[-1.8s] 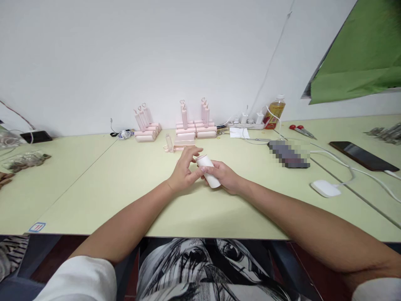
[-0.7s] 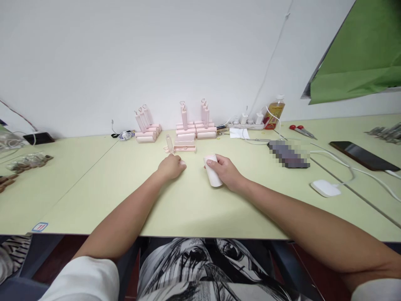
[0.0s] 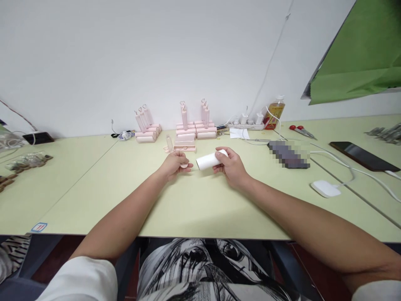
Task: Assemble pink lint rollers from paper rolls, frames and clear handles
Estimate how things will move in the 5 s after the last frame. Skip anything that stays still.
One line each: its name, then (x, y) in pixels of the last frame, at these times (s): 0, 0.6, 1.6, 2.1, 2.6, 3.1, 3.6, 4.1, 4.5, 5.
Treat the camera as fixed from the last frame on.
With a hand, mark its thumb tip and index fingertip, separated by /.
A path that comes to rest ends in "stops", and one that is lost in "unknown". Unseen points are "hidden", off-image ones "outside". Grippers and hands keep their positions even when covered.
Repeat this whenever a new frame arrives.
white paper roll: (211, 160) (203, 170) (200, 173) (198, 175) (198, 174) (198, 175) stops
left hand: (190, 162)/(184, 158) (188, 147)/(195, 163) (186, 148)/(195, 160) (183, 145)/(195, 160) (174, 144)/(189, 156) (174, 147)/(188, 159) (175, 149)/(188, 160) (176, 150)/(189, 158) (176, 150)/(189, 160) (176, 154)/(187, 160)
right hand: (215, 153)/(216, 150) (204, 169)/(207, 165) (200, 177)/(197, 170) (199, 182)/(193, 171) (197, 181)/(192, 168) (198, 179)/(192, 169) (204, 171)/(196, 171) stops

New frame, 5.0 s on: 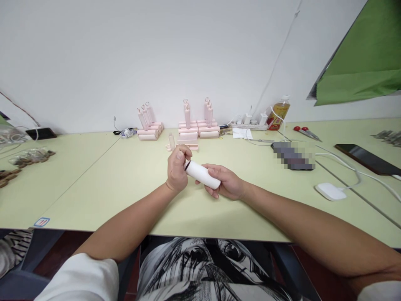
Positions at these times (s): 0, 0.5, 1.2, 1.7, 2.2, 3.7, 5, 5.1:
white paper roll: (204, 175) (204, 176) (207, 167) (213, 165) (211, 163) (219, 159) (217, 156) (217, 156)
small pink end cap: (187, 164) (190, 160) (193, 155) (202, 152) hidden hidden hidden hidden
pink roller frame: (192, 148) (192, 148) (192, 148) (192, 148) (192, 148) (201, 157) (212, 153) (213, 153)
left hand: (180, 152)/(190, 159) (187, 162)/(193, 162) (179, 150)/(190, 149) (201, 166)/(207, 148) (183, 158)/(182, 143) (199, 168)/(195, 172) (209, 171)/(206, 165) (210, 173)/(206, 163)
right hand: (207, 170)/(197, 171) (206, 173)/(195, 169) (212, 164)/(201, 162) (215, 159)/(207, 157) (213, 159)/(207, 156) (216, 155)/(222, 151) (213, 156)/(220, 146) (212, 159)/(220, 145)

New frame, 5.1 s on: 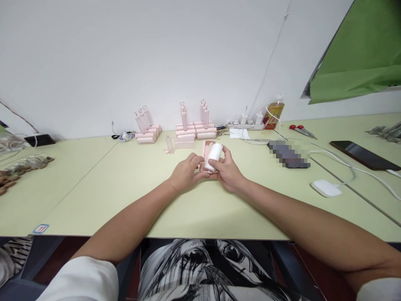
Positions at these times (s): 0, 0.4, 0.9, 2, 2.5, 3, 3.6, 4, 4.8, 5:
white paper roll: (214, 156) (211, 160) (208, 167) (207, 169) (206, 169) (205, 166) stops
pink roller frame: (207, 155) (204, 165) (204, 178) (205, 180) (205, 181) (204, 176) (202, 173) (203, 173) stops
left hand: (208, 174)/(204, 164) (212, 178)/(203, 161) (201, 162)/(204, 158) (201, 161)/(199, 169) (200, 159)/(200, 166) (203, 165)/(198, 163) (202, 162)/(196, 162) (199, 161)/(196, 163) (175, 149)/(162, 136) (176, 147)/(163, 135)
right hand: (209, 160)/(217, 146) (207, 171)/(212, 147) (207, 180)/(201, 154) (202, 176)/(194, 158) (203, 176)/(195, 159) (203, 172)/(201, 155) (202, 176)/(198, 162) (204, 173)/(203, 159) (209, 167)/(206, 161) (208, 167)/(204, 161)

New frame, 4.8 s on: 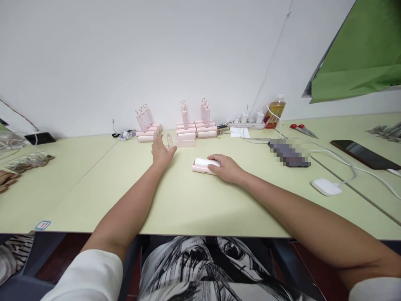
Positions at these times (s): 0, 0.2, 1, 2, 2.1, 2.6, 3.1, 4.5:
white paper roll: (207, 163) (207, 163) (207, 164) (219, 147) (218, 146) (220, 148) (218, 155) (221, 156)
pink roller frame: (206, 170) (205, 170) (207, 170) (217, 154) (216, 153) (217, 154) (214, 159) (217, 160)
clear roller handle: (170, 141) (170, 141) (178, 145) (200, 160) (203, 162) stops
left hand: (176, 147)/(163, 135) (177, 146)/(164, 134) (183, 152)/(178, 153) (196, 171)/(191, 170) (200, 171)/(194, 171) (202, 164)/(196, 167) (202, 167)/(196, 168) (201, 152)/(204, 155)
right hand: (210, 166)/(207, 160) (209, 166)/(205, 160) (259, 137)/(264, 130) (218, 151)/(216, 148) (218, 151)/(215, 148) (219, 152)/(217, 147) (218, 162)/(215, 151) (203, 172)/(209, 172)

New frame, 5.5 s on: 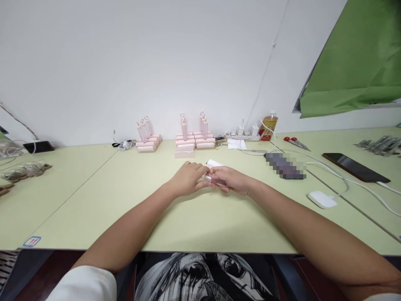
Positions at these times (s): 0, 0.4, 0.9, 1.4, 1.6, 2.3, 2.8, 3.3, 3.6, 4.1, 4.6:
white paper roll: (215, 165) (217, 165) (224, 152) (224, 151) (224, 151) (224, 157) (221, 150) (226, 141) (192, 165) (196, 169) (199, 163)
pink roller frame: (211, 171) (214, 170) (219, 157) (220, 155) (219, 156) (217, 160) (218, 156) (225, 150) (197, 172) (199, 178) (205, 167)
clear roller handle: (206, 176) (203, 175) (206, 162) (207, 161) (207, 161) (203, 165) (205, 162) (218, 169) (208, 179) (217, 188) (222, 179)
left hand: (210, 181)/(207, 176) (198, 177)/(197, 176) (198, 169)/(198, 166) (198, 168)/(198, 168) (198, 168)/(198, 166) (199, 169)/(198, 169) (202, 166)/(201, 167) (201, 163)/(203, 163) (197, 161)/(196, 159) (202, 166)/(200, 165) (195, 151)/(196, 147)
right hand: (209, 175)/(211, 180) (218, 174)/(218, 160) (223, 157)/(221, 158) (224, 157)/(219, 156) (224, 158)/(219, 156) (218, 168)/(218, 160) (227, 152)/(219, 155) (211, 167)/(213, 167) (204, 183)/(211, 186) (202, 185)/(213, 191) (209, 176)/(215, 182)

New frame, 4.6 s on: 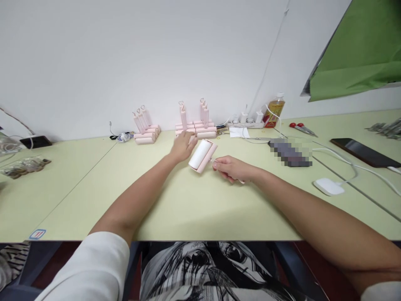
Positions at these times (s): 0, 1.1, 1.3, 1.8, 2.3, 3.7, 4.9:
pink roller frame: (207, 158) (208, 157) (209, 155) (210, 158) (208, 148) (210, 119) (211, 117)
clear roller handle: (224, 170) (227, 171) (229, 170) (229, 173) (227, 140) (211, 102) (211, 101)
pink roller cover: (190, 142) (194, 148) (195, 146) (201, 156) (201, 148) (210, 126) (211, 123)
left hand: (195, 142)/(196, 138) (194, 152)/(194, 149) (193, 151)/(194, 148) (204, 166)/(202, 154) (203, 148)/(205, 156) (214, 159)/(213, 170) (149, 127)/(139, 127)
right hand: (211, 167)/(217, 173) (210, 162)/(215, 170) (212, 161)/(216, 169) (210, 163)/(214, 172) (202, 160)/(208, 145) (208, 129)/(213, 122) (218, 147)/(215, 144)

